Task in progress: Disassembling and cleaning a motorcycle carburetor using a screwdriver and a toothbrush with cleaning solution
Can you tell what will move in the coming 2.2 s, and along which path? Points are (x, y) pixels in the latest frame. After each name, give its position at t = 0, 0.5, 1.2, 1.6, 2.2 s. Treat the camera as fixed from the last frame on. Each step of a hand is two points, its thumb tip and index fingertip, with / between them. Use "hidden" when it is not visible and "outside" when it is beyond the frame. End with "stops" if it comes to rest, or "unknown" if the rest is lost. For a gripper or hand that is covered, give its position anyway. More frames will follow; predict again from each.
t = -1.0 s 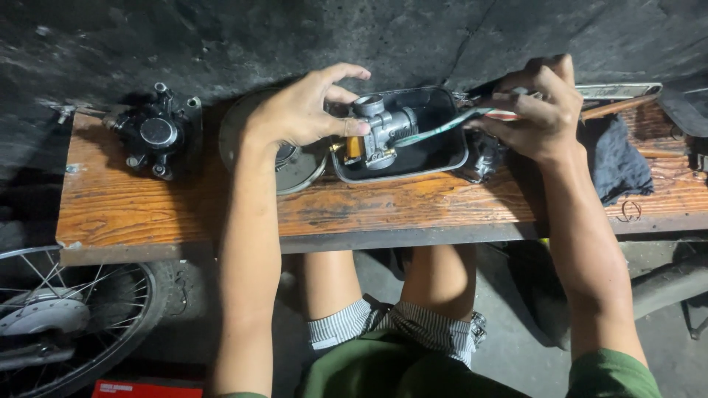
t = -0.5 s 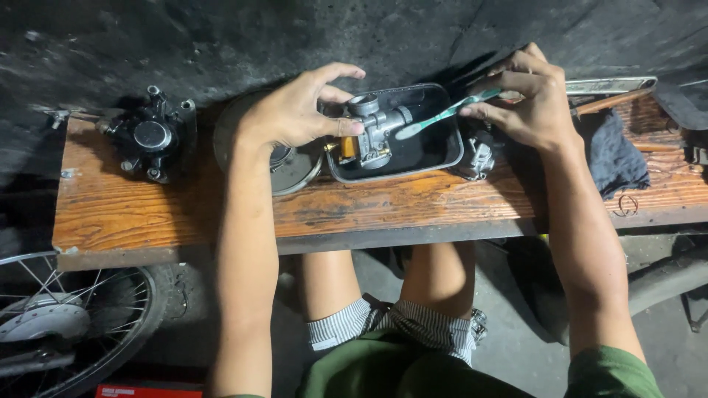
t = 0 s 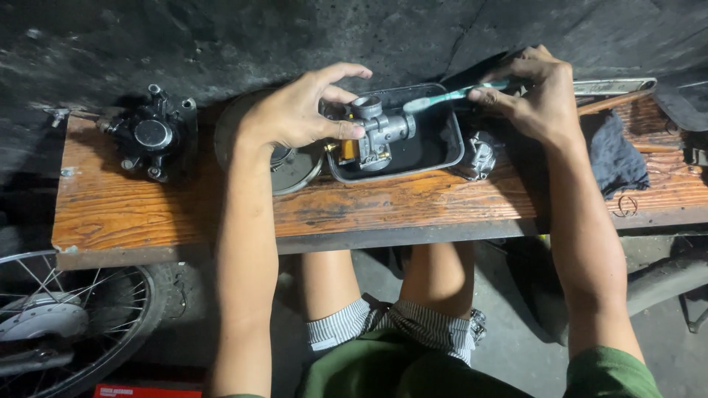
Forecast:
silver carburetor body: (376, 133) (377, 140) (381, 147) stops
teal toothbrush: (459, 94) (462, 106) (454, 120) (448, 109) (422, 100)
left hand: (359, 140)/(366, 74) (358, 154)/(370, 72) (360, 166)/(385, 77) (368, 153)/(381, 74) (363, 160)/(380, 80)
right hand: (471, 99)/(487, 80) (477, 109)/(488, 89) (463, 119)/(475, 100) (456, 112)/(475, 88) (450, 99)/(467, 95)

